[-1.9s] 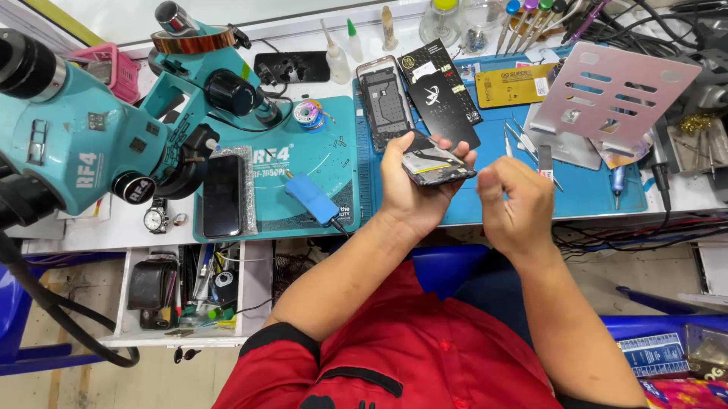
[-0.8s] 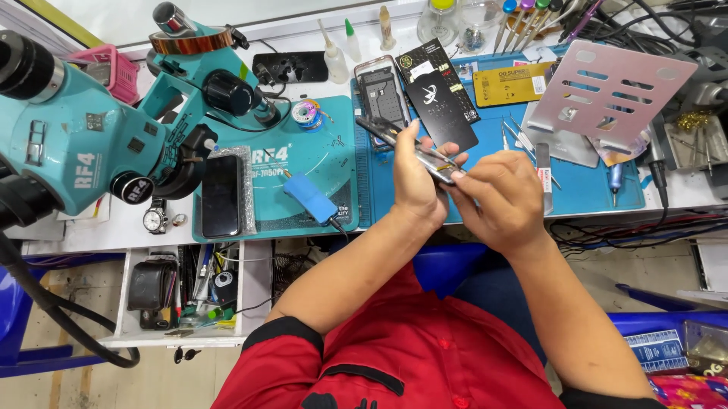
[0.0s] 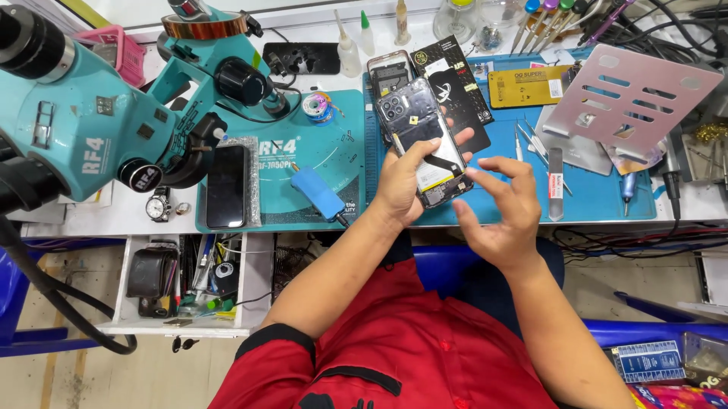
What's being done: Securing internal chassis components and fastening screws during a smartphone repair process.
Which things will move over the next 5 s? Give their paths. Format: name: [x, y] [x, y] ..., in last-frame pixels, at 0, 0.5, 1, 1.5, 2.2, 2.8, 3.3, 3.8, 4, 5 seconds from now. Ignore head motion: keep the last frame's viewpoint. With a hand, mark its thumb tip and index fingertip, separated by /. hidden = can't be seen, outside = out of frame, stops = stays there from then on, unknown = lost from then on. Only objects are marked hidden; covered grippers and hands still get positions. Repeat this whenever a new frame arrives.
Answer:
opened black smartphone: [424, 142] [357, 165] [358, 175] [419, 180] [433, 166] [393, 158] [388, 158] [398, 159] [399, 159] [435, 162]
long metal tweezers: [541, 153] [541, 153] [541, 153] [541, 153] [541, 153] [541, 153] [541, 153] [541, 153] [539, 150] [594, 215]
flat metal pry tool with red label: [555, 184] [555, 184] [555, 184] [555, 184] [555, 184] [555, 184] [545, 179] [539, 177] [527, 178] [538, 184]
left hand: [441, 142]/[440, 117] [362, 157]/[390, 132] [369, 165]/[376, 151] [437, 181]/[425, 160] [443, 163]/[443, 155] [413, 151]/[400, 135] [405, 149]/[399, 133] [416, 150]/[410, 131] [418, 149]/[411, 131] [466, 170]/[454, 139]
right hand: [458, 195]/[467, 171] [386, 199]/[385, 184] [414, 162]/[406, 154] [454, 168]/[455, 161] [451, 170]/[464, 160] [506, 155]/[505, 149] [538, 164]/[551, 150] [534, 181]/[544, 166] [538, 176]/[541, 159] [544, 200]/[555, 182]

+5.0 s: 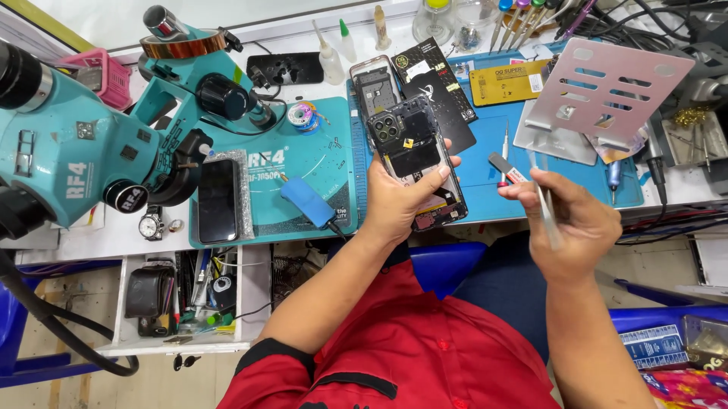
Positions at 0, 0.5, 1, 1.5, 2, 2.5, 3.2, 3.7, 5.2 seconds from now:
opened black smartphone: [417, 162] [423, 163] [424, 163] [427, 163] [430, 163] [434, 165] [433, 165] [435, 167] [438, 171]
long metal tweezers: [545, 204] [525, 231] [524, 227] [534, 229] [537, 225] [549, 224] [558, 232] [548, 227] [555, 229]
left hand: [448, 168]/[435, 139] [458, 169]/[433, 141] [458, 172]/[432, 142] [461, 172]/[436, 143] [463, 172]/[437, 144] [466, 175]/[444, 145] [464, 172]/[440, 144] [467, 175]/[441, 146] [470, 180]/[447, 153]
right hand: [526, 193]/[535, 174] [490, 210]/[498, 204] [494, 209]/[499, 204] [490, 210]/[493, 203] [487, 213]/[491, 207] [503, 211]/[506, 206] [513, 213]/[516, 209] [505, 210]/[507, 207] [519, 212]/[522, 208]

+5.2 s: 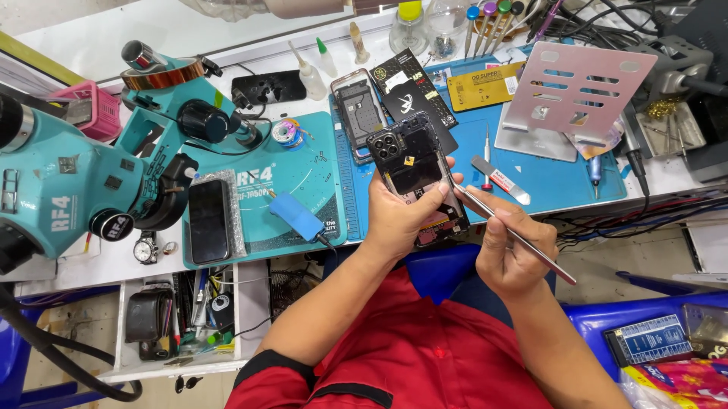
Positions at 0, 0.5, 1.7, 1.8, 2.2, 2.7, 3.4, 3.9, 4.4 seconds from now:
opened black smartphone: [417, 180] [423, 178] [422, 177] [426, 180] [412, 181] [415, 178] [422, 179] [400, 183] [387, 171]
long metal tweezers: [512, 233] [520, 233] [509, 233] [517, 229] [584, 205] [536, 169] stops
left hand: [448, 186]/[425, 161] [454, 185]/[429, 158] [455, 185]/[430, 158] [457, 188]/[432, 160] [439, 178]/[428, 158] [441, 179]/[431, 154] [446, 185]/[427, 161] [426, 188]/[406, 162] [415, 175]/[392, 149]
right hand: [495, 216]/[499, 211] [501, 218]/[504, 215] [475, 215]/[488, 209] [500, 214]/[503, 207] [550, 196]/[563, 188] [510, 169]/[520, 158] [450, 170]/[451, 174] [497, 161]/[499, 166] [465, 187]/[465, 190]

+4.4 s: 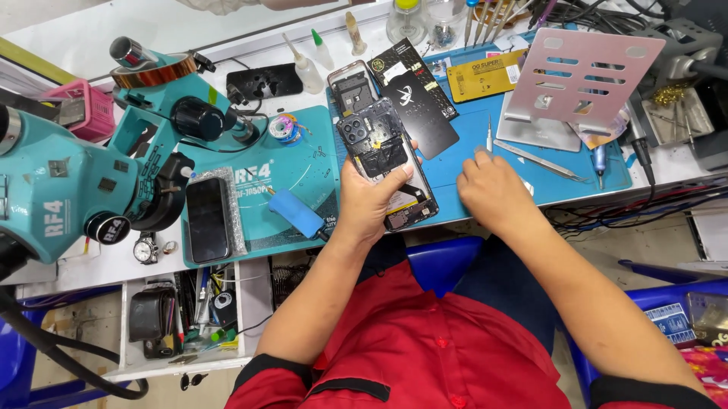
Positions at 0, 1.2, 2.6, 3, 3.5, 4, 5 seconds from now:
opened black smartphone: [388, 165] [304, 216] [373, 150] [354, 156] [355, 163] [357, 162] [362, 164]
blue electric rotary tool: [296, 212] hidden [479, 232] [463, 230] [466, 221] [456, 228] [461, 226]
left hand: [416, 168]/[392, 142] [318, 216]/[307, 193] [405, 141]/[385, 120] [363, 145]/[346, 127] [362, 155]/[356, 130] [367, 153]/[357, 130] [371, 153]/[362, 132]
right hand: [467, 180]/[467, 182] [330, 220]/[325, 190] [462, 238]/[480, 206] [445, 235]/[467, 202] [447, 224]/[472, 194] [436, 231]/[459, 200] [439, 229]/[462, 198]

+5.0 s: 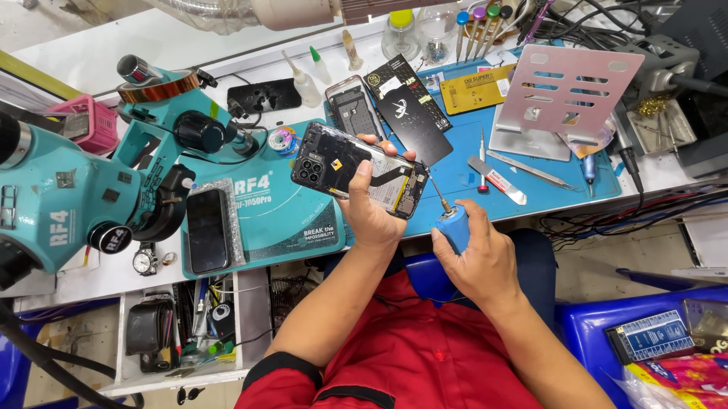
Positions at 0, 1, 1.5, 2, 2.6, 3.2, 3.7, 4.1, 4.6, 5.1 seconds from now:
opened black smartphone: [359, 172] [366, 161] [363, 166] [362, 170] [365, 167] [379, 155] [386, 159] [387, 161] [394, 166] [387, 162]
blue electric rotary tool: [456, 231] [469, 237] [464, 237] [463, 235] [462, 233] [475, 240] [466, 238] [465, 238] [466, 236] [475, 237]
left hand: [368, 161]/[360, 140] [382, 154]/[377, 135] [385, 160]/[380, 143] [383, 162]/[376, 143] [385, 160]/[380, 142] [410, 156]/[393, 130] [418, 163]/[394, 137] [419, 166]/[397, 140] [425, 171]/[403, 144] [418, 164]/[394, 140]
right hand: [436, 235]/[458, 204] [449, 242]/[469, 211] [443, 241]/[465, 211] [442, 239]/[464, 210] [440, 236]/[462, 207] [453, 243]/[473, 211] [443, 244]/[463, 213] [443, 243]/[464, 212] [445, 240]/[467, 210] [454, 241]/[474, 211]

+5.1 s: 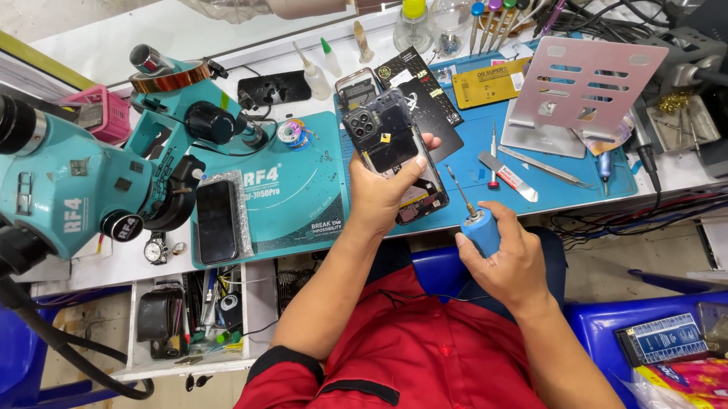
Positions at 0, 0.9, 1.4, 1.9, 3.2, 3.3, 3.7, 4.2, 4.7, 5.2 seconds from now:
opened black smartphone: [396, 157] [405, 173] [392, 162] [398, 166] [412, 170] [412, 171] [405, 167] [407, 165] [404, 166] [399, 156]
blue electric rotary tool: [483, 234] [480, 217] [473, 215] [472, 216] [482, 212] [482, 213] [471, 226] [467, 235] [465, 235] [472, 245]
left hand: [427, 159]/[404, 134] [429, 179]/[412, 154] [419, 167]/[398, 140] [424, 169]/[403, 143] [437, 172]/[418, 148] [437, 172]/[419, 148] [436, 168]/[415, 143] [439, 168]/[418, 141] [435, 168]/[414, 142] [429, 157]/[409, 134]
right hand: [463, 238]/[483, 208] [462, 221]/[477, 192] [455, 221]/[462, 191] [453, 219]/[461, 192] [462, 215]/[475, 186] [462, 215]/[476, 186] [455, 224]/[456, 183] [452, 231]/[448, 198] [454, 232]/[448, 199] [464, 240]/[452, 202]

